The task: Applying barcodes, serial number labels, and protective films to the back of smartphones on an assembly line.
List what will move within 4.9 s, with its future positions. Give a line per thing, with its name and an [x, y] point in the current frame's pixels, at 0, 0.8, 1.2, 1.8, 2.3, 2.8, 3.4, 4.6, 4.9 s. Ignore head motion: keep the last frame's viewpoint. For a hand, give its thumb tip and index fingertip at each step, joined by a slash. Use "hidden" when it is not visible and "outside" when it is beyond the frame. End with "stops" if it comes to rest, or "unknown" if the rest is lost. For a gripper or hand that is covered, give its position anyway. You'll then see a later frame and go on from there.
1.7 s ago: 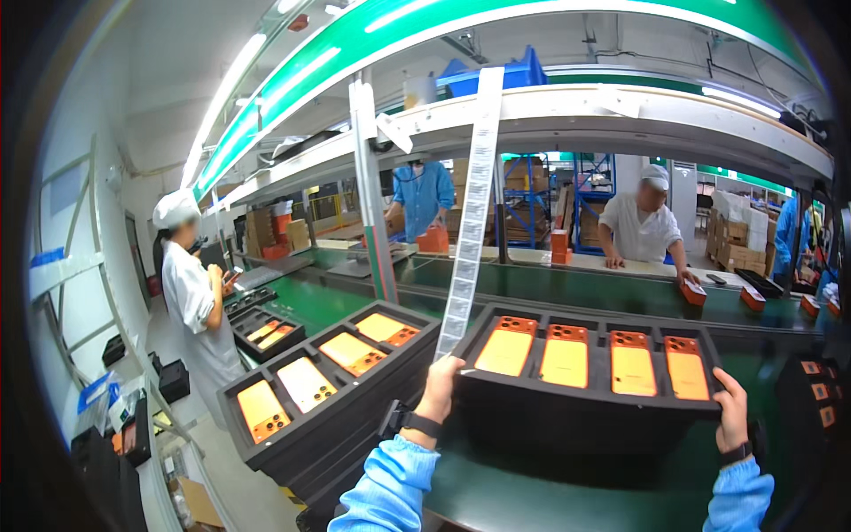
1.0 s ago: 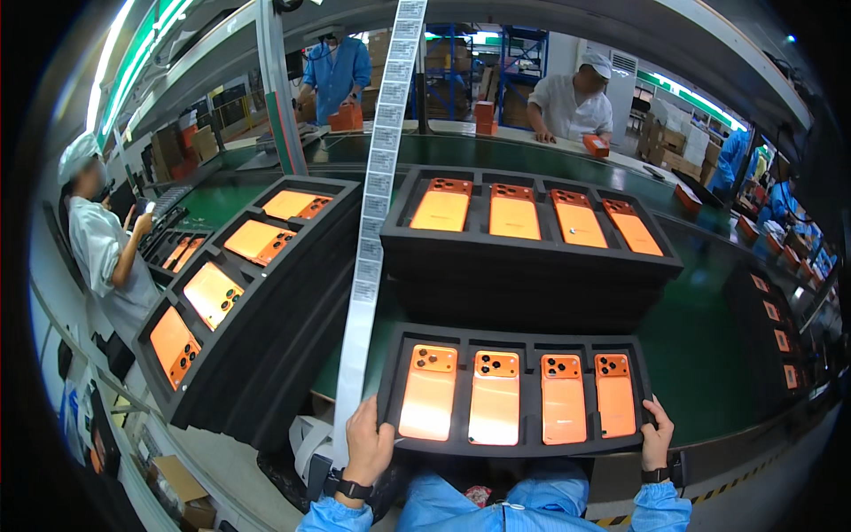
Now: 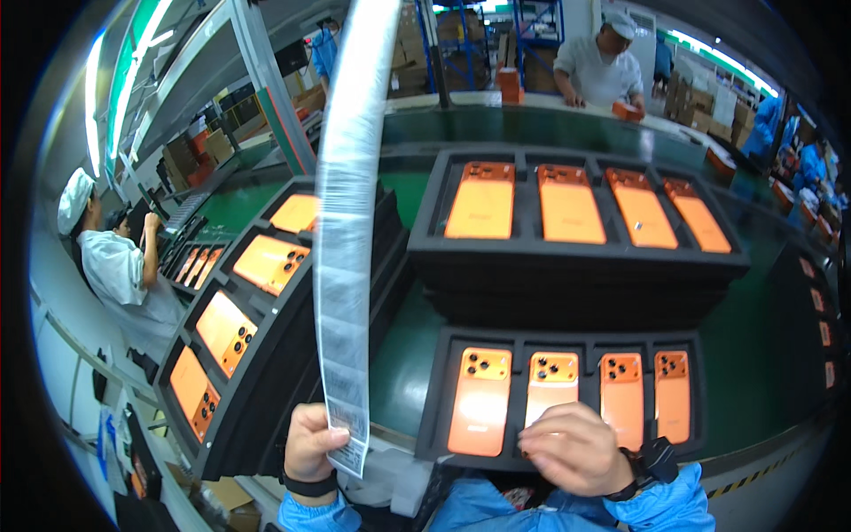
long white strip of barcode labels: [346, 239] [399, 323] [402, 319] [395, 321] [403, 319] [428, 324] stops
small barcode label: hidden [404, 479] [409, 473] [408, 472] [461, 445] [509, 415] [515, 406] stops
left hand: [341, 426]/[354, 425] [389, 471]/[406, 482] [393, 463]/[412, 469] [390, 449]/[407, 462] [392, 450]/[403, 468] [433, 456]/[447, 432] [448, 456]/[457, 435] stops
right hand: [533, 453]/[526, 441] [418, 488]/[411, 472] [422, 484]/[411, 475] [422, 474]/[417, 461] [429, 491]/[424, 484] [521, 417]/[521, 403] [525, 400]/[521, 397] stops

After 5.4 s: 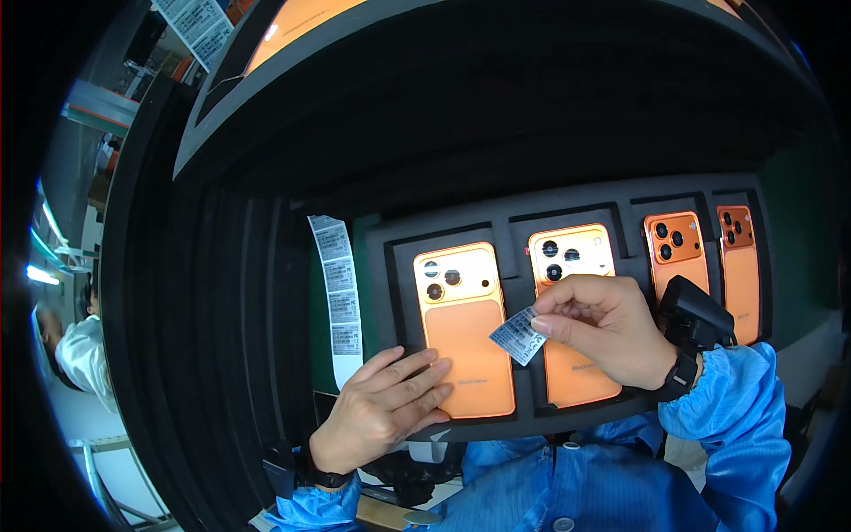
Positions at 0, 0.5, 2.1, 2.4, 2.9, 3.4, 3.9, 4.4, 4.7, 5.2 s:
small barcode label: [520, 335] [521, 334] [520, 333] [519, 330] [526, 350] [469, 350] stops
clear protective film: [464, 332] [464, 332] [464, 332] [465, 329] [478, 258] [463, 243] stops
left hand: [441, 420]/[449, 388] [439, 416]/[444, 388] [434, 425]/[444, 410] [439, 393]/[449, 385] [447, 238]/[442, 237] [413, 210]/[419, 208] stops
right hand: [535, 322]/[527, 313] [534, 321]/[526, 311] [534, 317]/[527, 308] [533, 318]/[526, 309] [537, 335]/[530, 322] [475, 335]/[484, 325] [472, 335]/[478, 324] stops

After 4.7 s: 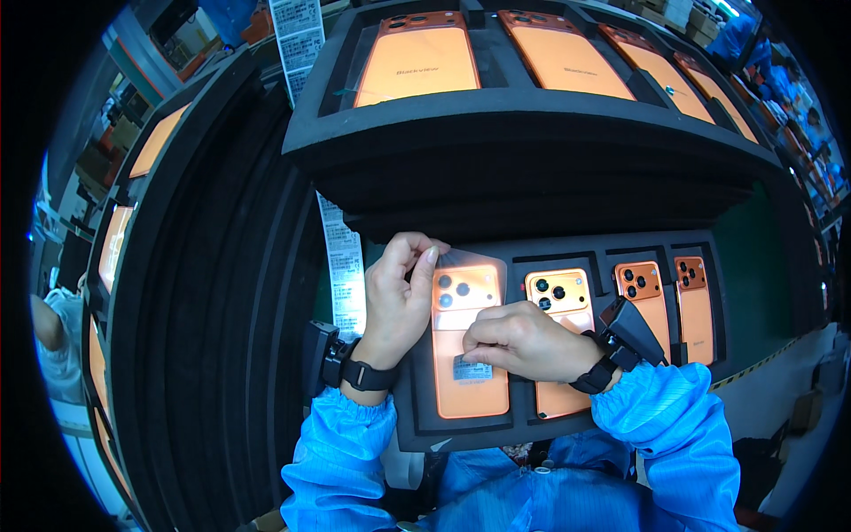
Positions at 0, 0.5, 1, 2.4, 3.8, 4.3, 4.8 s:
long white strip of barcode labels: [339, 239] [339, 239] [339, 239] [271, 188] [359, 251] stops
small barcode label: hidden hidden hidden [363, 462] [599, 360] [581, 326] [560, 358]
clear protective film: [471, 279] [470, 279] [463, 275] [470, 340] stops
clear protective film: hidden hidden hidden [578, 352] [578, 352] [573, 341] [560, 281]
left hand: [431, 249]/[431, 248] [431, 249]/[431, 248] [427, 248]/[428, 247] [326, 399]/[332, 386] [519, 415]/[541, 398] [534, 387]/[543, 377] [525, 260]/[532, 250]
right hand: [470, 357]/[470, 347] [469, 357]/[469, 347] [462, 351]/[469, 318] [393, 463]/[374, 430] [616, 357]/[619, 345] [596, 319]/[588, 314] [570, 350]/[568, 341]

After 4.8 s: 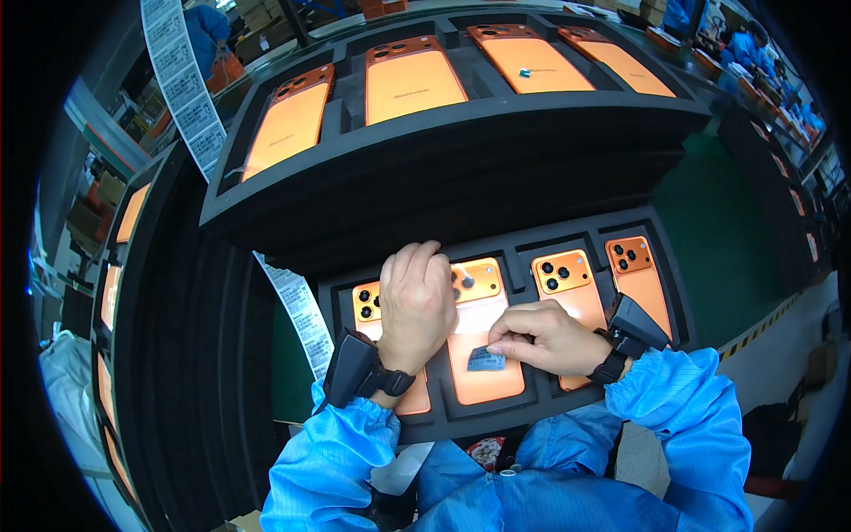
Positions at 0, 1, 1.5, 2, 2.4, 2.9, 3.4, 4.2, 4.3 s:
long white strip of barcode labels: [287, 285] [287, 285] [287, 285] [287, 285] [276, 274] [235, 236] [224, 232] [269, 282] [269, 282]
small barcode label: hidden hidden hidden hidden hidden [330, 413] [315, 436] [597, 340] [603, 329]
clear protective film: [468, 286] [469, 282] [469, 281] [466, 281] [478, 324] stops
left hand: [440, 271]/[443, 260] [439, 271]/[439, 267] [439, 270]/[438, 267] [439, 267]/[439, 258] [311, 319]/[281, 288] [305, 389]/[317, 389] [294, 425]/[320, 440] [519, 403]/[547, 374] [551, 393]/[576, 371]
right hand: [495, 351]/[495, 342] [485, 346]/[488, 337] [485, 346]/[488, 337] [467, 334]/[457, 275] [492, 385]/[464, 363] [344, 423]/[323, 395] [331, 439]/[317, 435] [614, 335]/[611, 312] [621, 325]/[620, 311]

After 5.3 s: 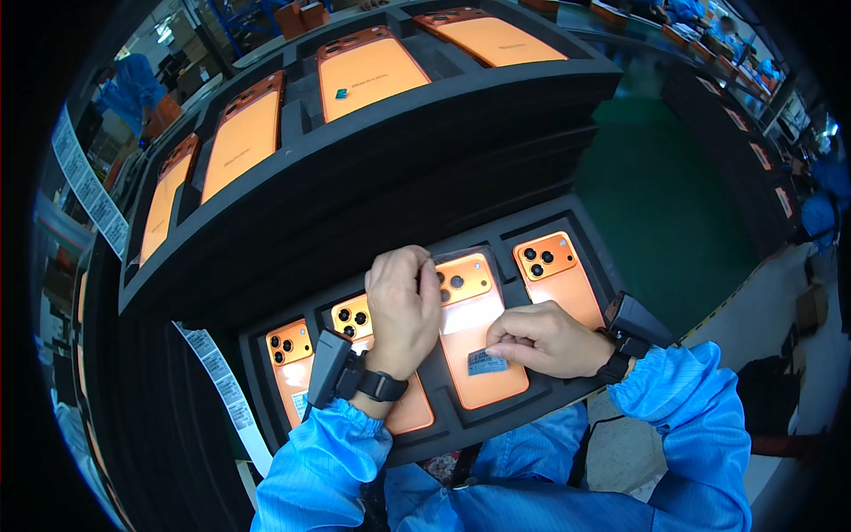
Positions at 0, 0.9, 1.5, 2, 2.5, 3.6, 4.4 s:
long white strip of barcode labels: [197, 342] [197, 342] [197, 342] [197, 342] [197, 342] [162, 244] [135, 284]
clear protective film: [461, 279] [462, 274] [462, 275] [463, 275] [462, 268] [474, 329] [474, 329]
left hand: [429, 267]/[429, 264] [426, 265]/[424, 268] [426, 265]/[424, 268] [427, 266]/[425, 269] [427, 262]/[426, 266] [236, 396]/[248, 395] [221, 474]/[249, 473]
right hand: [494, 355]/[496, 347] [490, 342]/[492, 338] [488, 343]/[490, 338] [487, 344]/[490, 340] [479, 359]/[457, 299] [296, 435]/[275, 418] [267, 498]/[246, 499]

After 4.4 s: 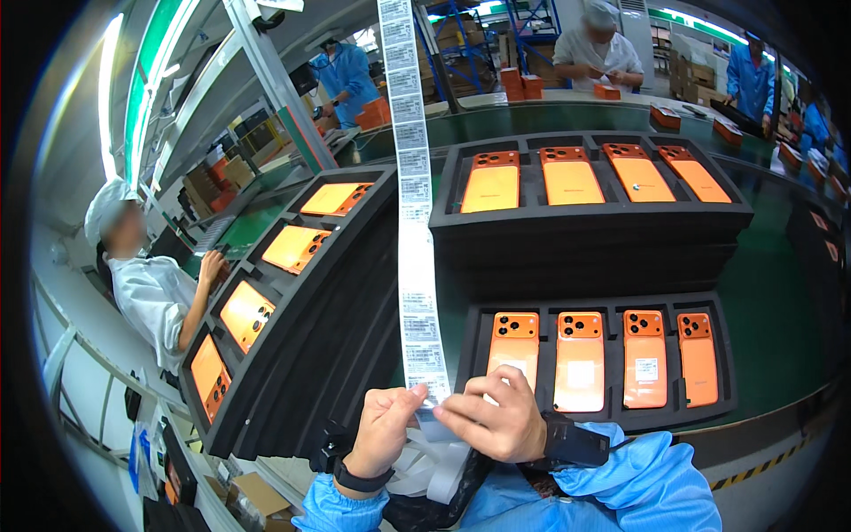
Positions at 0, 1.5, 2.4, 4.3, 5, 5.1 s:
long white strip of barcode labels: [416, 219] [408, 280] stops
small barcode label: [429, 396] [716, 370] [704, 360] [690, 375] stops
clear protective film: [698, 359] [698, 359] [698, 359] [695, 324] stops
left hand: [416, 386]/[438, 398] [509, 388]/[514, 347] [671, 414]/[676, 406] [672, 309]/[673, 307] stops
right hand: [450, 420]/[439, 410] [728, 368]/[731, 361] [711, 358]/[712, 354] [690, 368]/[696, 369] [688, 370]/[697, 366] [690, 368]/[698, 362]

